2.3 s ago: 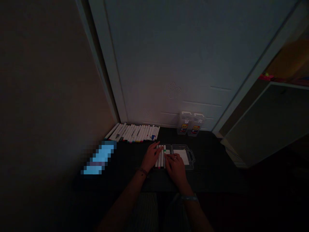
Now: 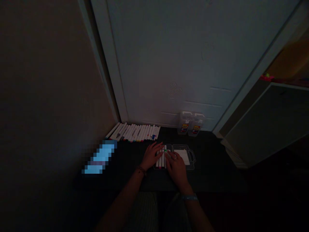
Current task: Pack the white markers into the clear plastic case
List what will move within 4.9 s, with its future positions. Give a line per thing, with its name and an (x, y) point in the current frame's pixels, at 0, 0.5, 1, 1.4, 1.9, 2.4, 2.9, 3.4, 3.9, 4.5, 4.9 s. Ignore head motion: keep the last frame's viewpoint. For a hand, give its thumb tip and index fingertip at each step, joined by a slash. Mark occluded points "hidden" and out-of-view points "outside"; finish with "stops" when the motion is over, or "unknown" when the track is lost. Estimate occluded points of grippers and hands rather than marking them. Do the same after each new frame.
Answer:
white marker with green tip: (159, 132) (159, 132) (159, 132) (159, 132) (159, 132) (159, 132) (160, 132) (165, 134) (172, 133) (169, 152) (168, 153)
left hand: (162, 153)/(165, 146) (163, 153)/(166, 149) (164, 156)/(166, 149) (162, 152)/(164, 145) (160, 149)/(163, 146) (159, 144)/(162, 141) (159, 138)/(160, 134) (162, 137)/(163, 135) (165, 139)/(166, 139) (160, 151)/(161, 153) (160, 152)/(161, 153)
right hand: (168, 160)/(165, 154) (167, 162)/(164, 156) (169, 159)/(165, 158) (174, 157)/(170, 157) (171, 159)/(169, 155) (171, 159)/(170, 158) (171, 158)/(169, 159) (171, 159)/(168, 159) (173, 158)/(170, 153) (178, 156)/(178, 149) (180, 155)/(177, 151)

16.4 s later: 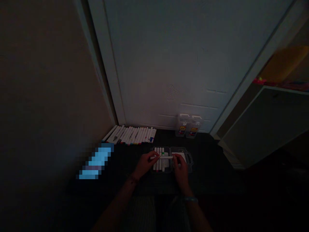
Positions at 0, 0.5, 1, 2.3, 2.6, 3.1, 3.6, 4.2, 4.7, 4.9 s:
white marker with green tip: (163, 157) (163, 156) (168, 165) (163, 158) (166, 157) (170, 161) (166, 163) (165, 163) (171, 161) (171, 159)
left hand: (159, 157)/(159, 157) (157, 155)/(158, 154) (172, 167)/(173, 164) (155, 151)/(157, 154) (159, 155)/(161, 156) (162, 159)/(164, 160) (165, 166)/(168, 162) (164, 165)/(167, 162) (166, 166)/(168, 162) (164, 163)/(166, 159)
right hand: (175, 158)/(173, 156) (175, 158)/(172, 155) (165, 164)/(163, 162) (170, 162)/(168, 158) (173, 160)/(172, 157) (174, 162)/(171, 159) (166, 165)/(164, 162) (165, 166)/(163, 161) (177, 159)/(175, 158) (178, 158)/(180, 153)

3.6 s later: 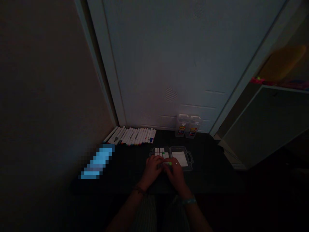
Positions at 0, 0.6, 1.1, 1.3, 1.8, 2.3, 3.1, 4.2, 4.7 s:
white marker with green tip: (166, 163) (164, 163) (170, 161) (170, 159) (164, 153) (172, 154) (165, 156) stops
left hand: (164, 166)/(167, 161) (164, 165)/(166, 162) (166, 165)/(167, 161) (164, 162)/(165, 159) (158, 147)/(160, 147) (162, 153)/(162, 145) (163, 159)/(164, 151) (158, 155)/(163, 152) (155, 150)/(158, 146)
right hand: (166, 165)/(164, 162) (165, 165)/(162, 161) (176, 159)/(175, 158) (177, 158)/(179, 153) (172, 159)/(170, 154) (175, 158)/(174, 155) (166, 163)/(164, 158) (164, 166)/(162, 163) (165, 165)/(163, 161)

